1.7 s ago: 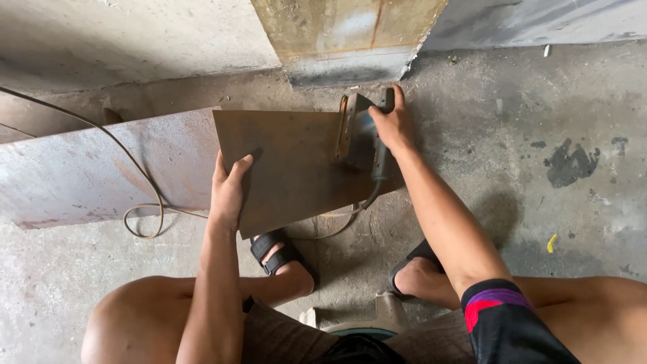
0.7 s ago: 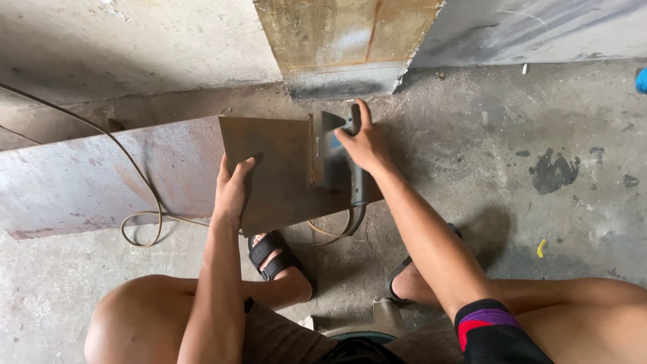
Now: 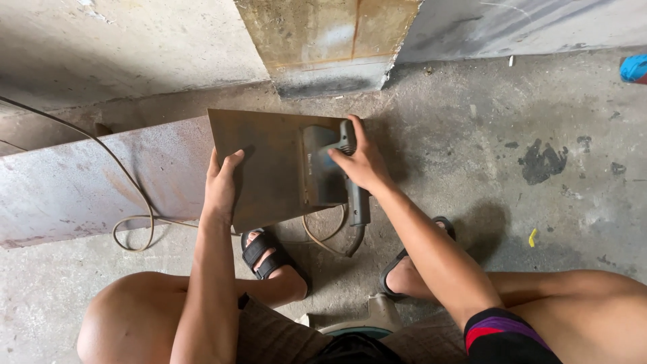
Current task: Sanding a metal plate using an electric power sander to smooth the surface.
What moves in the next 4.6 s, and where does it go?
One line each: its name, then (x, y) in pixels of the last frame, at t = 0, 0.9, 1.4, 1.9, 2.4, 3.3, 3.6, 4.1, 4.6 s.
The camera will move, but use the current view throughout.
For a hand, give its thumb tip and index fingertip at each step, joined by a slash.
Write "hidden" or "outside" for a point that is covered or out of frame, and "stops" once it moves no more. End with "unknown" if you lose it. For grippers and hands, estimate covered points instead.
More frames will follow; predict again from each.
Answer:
gray corded electric sander: (332, 167) (346, 165) (355, 152) (335, 162) (365, 156) (369, 154) (353, 152) (359, 144) (368, 150)
left hand: (248, 148)/(241, 137) (248, 146)/(237, 132) (246, 151)/(237, 137) (250, 145)/(238, 133) (249, 148)/(237, 132) (255, 145)/(246, 136) (253, 147)/(244, 139) (243, 158)/(235, 151) (239, 159)/(232, 163)
right hand: (329, 154)/(346, 120) (343, 155)/(363, 121) (349, 138)/(368, 102) (330, 151)/(346, 111) (359, 141)/(381, 114) (366, 139)/(385, 111) (348, 141)/(363, 104) (353, 132)/(369, 99) (365, 143)/(380, 109)

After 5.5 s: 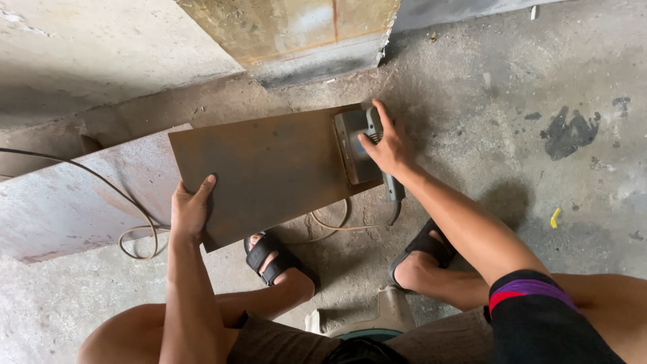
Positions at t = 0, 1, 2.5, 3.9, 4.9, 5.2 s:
gray corded electric sander: (360, 148) (348, 123) (335, 112) (360, 153) (354, 161) (348, 140)
left hand: (215, 172)/(207, 179) (213, 175)/(206, 183) (215, 181)/(209, 191) stops
right hand: (357, 136)/(373, 99) (342, 107)/(359, 72) (329, 92)/(344, 58) (348, 145)/(366, 102) (351, 160)/(360, 117) (341, 135)/(352, 93)

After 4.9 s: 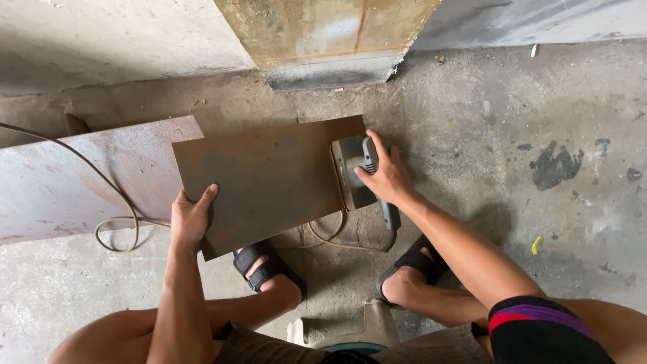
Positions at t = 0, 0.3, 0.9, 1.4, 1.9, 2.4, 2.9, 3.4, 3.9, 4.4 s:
rusty brown metal plate: (271, 183) (272, 185) (267, 190) (278, 207) (333, 220) (324, 189) (318, 179) (341, 192) (358, 123) (378, 145)
gray corded electric sander: (358, 174) (355, 152) (344, 160) (402, 185) (517, 283) (489, 264) (487, 257) (504, 271) (516, 278) (513, 287)
left hand: (218, 182)/(209, 191) (218, 182)/(208, 191) (217, 181)/(207, 191) (230, 170)/(233, 178) (248, 72)/(291, 146) (235, 129)/(246, 127) (302, 142)/(273, 142) (280, 152)/(246, 172) (270, 179)/(279, 177) (304, 173)/(306, 165)
right hand: (356, 172)/(369, 132) (349, 147)/(364, 107) (337, 156)/(353, 112) (412, 178)/(451, 153) (574, 291)/(540, 271) (528, 273)/(521, 259) (523, 267)/(515, 253) (541, 283)/(531, 268) (560, 293)/(538, 280) (562, 301)/(537, 283)

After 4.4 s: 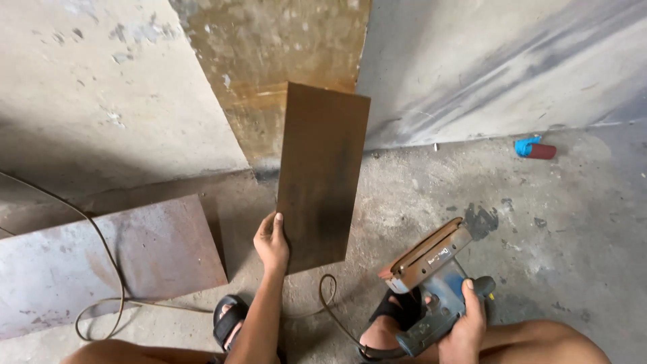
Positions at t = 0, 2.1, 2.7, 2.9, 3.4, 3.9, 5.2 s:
rusty brown metal plate: (320, 180) (301, 148) (226, 99) stops
gray corded electric sander: (440, 281) (396, 261) (311, 168) (296, 154) (302, 158) (291, 150) (283, 128)
left hand: (278, 216)/(280, 214) (274, 148)/(269, 159) (338, 242)/(319, 211) (334, 205)/(321, 200) (328, 201)/(320, 203) (314, 193)/(311, 196) (307, 173)/(303, 177)
right hand: (470, 279)/(456, 277) (413, 261)/(428, 258) (310, 175)/(345, 163) (289, 167)/(323, 153) (285, 173)/(312, 148) (276, 168)/(294, 143) (268, 144)/(289, 122)

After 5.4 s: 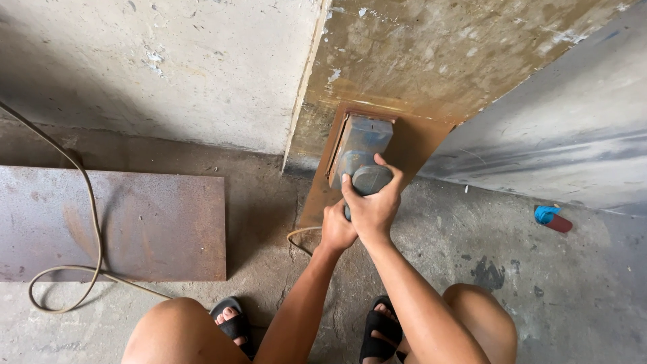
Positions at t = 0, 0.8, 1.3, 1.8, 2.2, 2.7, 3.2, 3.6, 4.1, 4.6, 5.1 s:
gray corded electric sander: (360, 159) (348, 177) (357, 162) (364, 162) (363, 163) (366, 172) (373, 173) (382, 162) (399, 162) (414, 165) (415, 172)
left hand: (363, 213)/(355, 214) (351, 226)/(344, 227) (358, 216)/(350, 218) (362, 215)/(354, 217) (363, 217)/(355, 219) (365, 221)/(357, 223) (372, 221)/(364, 223) (381, 216)/(373, 218) (397, 218)/(388, 216) (413, 220)/(405, 219) (417, 224)/(407, 224)
right hand: (346, 180)/(380, 163) (332, 198)/(365, 180) (341, 183)/(376, 169) (350, 183)/(385, 170) (350, 185)/(384, 170) (352, 192)/(385, 177) (360, 193)/(392, 180) (371, 185)/(404, 172) (390, 183)/(422, 175) (405, 188)/(438, 178) (410, 194)/(442, 182)

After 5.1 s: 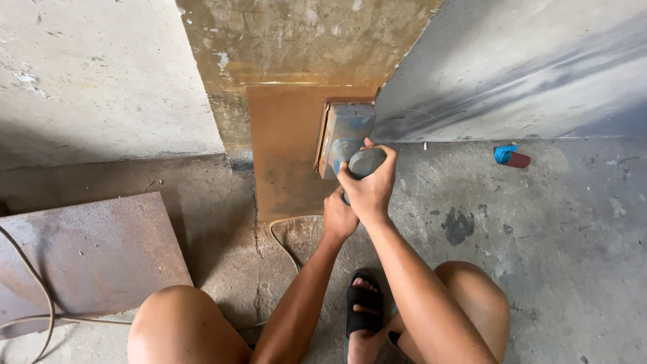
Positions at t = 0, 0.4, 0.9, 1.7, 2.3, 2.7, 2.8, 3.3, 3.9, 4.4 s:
gray corded electric sander: (349, 144) (348, 150) (345, 143) (320, 152) (299, 141) (293, 153) (291, 145) (281, 150) (280, 141) (282, 141)
left hand: (364, 196)/(356, 197) (363, 202)/(355, 203) (358, 194)/(350, 196) (335, 201)/(330, 204) (313, 196)/(308, 202) (309, 201)/(303, 208) (308, 197)/(302, 204) (302, 197)/(297, 203) stops
right hand: (345, 168)/(373, 149) (346, 173)/(373, 156) (341, 167)/(369, 149) (312, 176)/(340, 156) (282, 171)/(317, 147) (273, 182)/(308, 157) (270, 176)/(308, 151) (261, 181)/(295, 156) (260, 175)/(296, 149) (261, 174)/(298, 148)

